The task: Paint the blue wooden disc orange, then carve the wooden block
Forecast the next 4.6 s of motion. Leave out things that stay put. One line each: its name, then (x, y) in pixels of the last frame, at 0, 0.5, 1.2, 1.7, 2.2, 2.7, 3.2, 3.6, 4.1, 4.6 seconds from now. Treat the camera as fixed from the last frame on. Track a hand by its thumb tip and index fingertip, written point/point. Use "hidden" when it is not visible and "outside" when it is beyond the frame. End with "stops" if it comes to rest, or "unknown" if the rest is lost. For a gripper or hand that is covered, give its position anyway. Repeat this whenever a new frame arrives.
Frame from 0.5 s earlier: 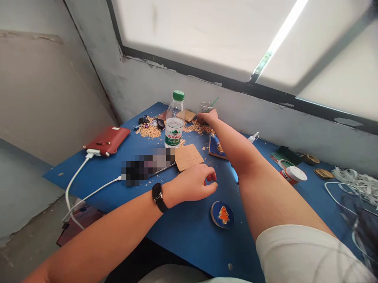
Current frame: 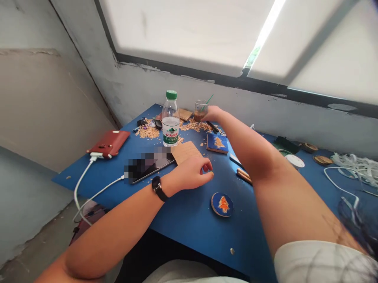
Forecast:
blue square block with orange tree: (217, 142) (217, 145) (225, 154) (227, 160) (213, 168) (211, 173) (209, 173) (209, 173) (205, 172) (205, 171)
plain square wooden block: (186, 154) (192, 153) (197, 153) (196, 150) (206, 147) (211, 158) (207, 159) (207, 160) (204, 159) (204, 158)
left hand: (210, 174)/(209, 174) (192, 165)/(189, 145) (196, 167)/(193, 141) (197, 162)/(190, 136) (207, 152)/(196, 133) (205, 168)/(209, 137) unknown
right hand: (200, 122)/(204, 118) (219, 152)/(215, 134) (219, 161)/(220, 136) (219, 167)/(222, 143) (207, 176)/(210, 147) (209, 168)/(216, 145) (215, 167)/(212, 155) (216, 165)/(214, 160) (216, 163)/(215, 162) (217, 163)/(215, 164)

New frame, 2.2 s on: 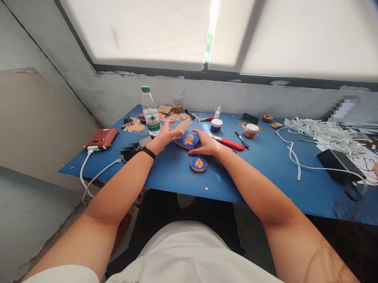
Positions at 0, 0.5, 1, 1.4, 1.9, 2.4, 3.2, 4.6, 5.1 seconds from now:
blue square block with orange tree: (188, 140) (187, 144) (187, 146) (187, 145) (184, 145) (185, 146) (191, 127) stops
plain square wooden block: (182, 127) (187, 134) (186, 138) (185, 138) (183, 138) (184, 138) (182, 129) (183, 128) (181, 132)
left hand: (184, 131)/(175, 120) (185, 144)/(185, 121) unknown
right hand: (189, 152)/(189, 130) (189, 146)/(193, 127) (195, 145)/(191, 136) (195, 143)/(193, 139) (195, 142)/(195, 141) (197, 142)/(195, 143) (191, 128)/(194, 131) unknown

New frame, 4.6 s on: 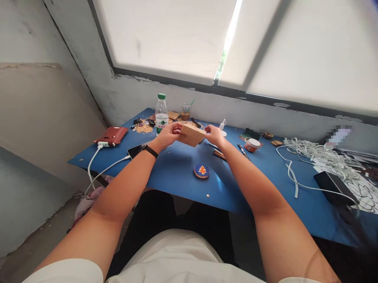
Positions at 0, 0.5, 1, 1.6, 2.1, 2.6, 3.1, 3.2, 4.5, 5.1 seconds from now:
plain square wooden block: (191, 135) (188, 139) (184, 144) (188, 144) (192, 145) (191, 147) (190, 150) (190, 151) (187, 155) (190, 156)
red utility knife: (234, 155) (234, 155) (226, 150) (226, 143) (218, 146) (209, 149) (209, 151) (209, 151) (201, 146) (201, 146)

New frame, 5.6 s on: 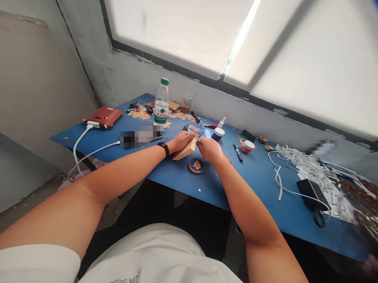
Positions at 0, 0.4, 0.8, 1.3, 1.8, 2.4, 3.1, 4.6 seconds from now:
right hand: (196, 141)/(199, 145) (195, 140)/(200, 147) (196, 140)/(197, 146) (198, 142)/(200, 149) (197, 143)/(199, 149) (198, 142)/(201, 148) (197, 144)/(197, 149) (192, 152)/(199, 152)

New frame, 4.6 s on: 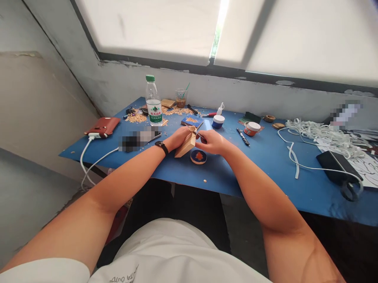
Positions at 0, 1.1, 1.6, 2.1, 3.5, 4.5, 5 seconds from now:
plain square wooden block: (186, 145) (187, 140) (188, 139) (189, 137) (191, 137) (187, 137) (187, 137)
left hand: (198, 125)/(194, 137) (199, 134)/(199, 122) unknown

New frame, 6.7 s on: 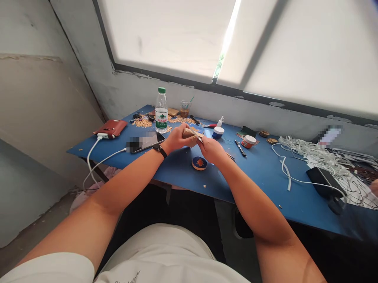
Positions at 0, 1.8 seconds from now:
right hand: (197, 140)/(197, 142) (204, 144)/(203, 147)

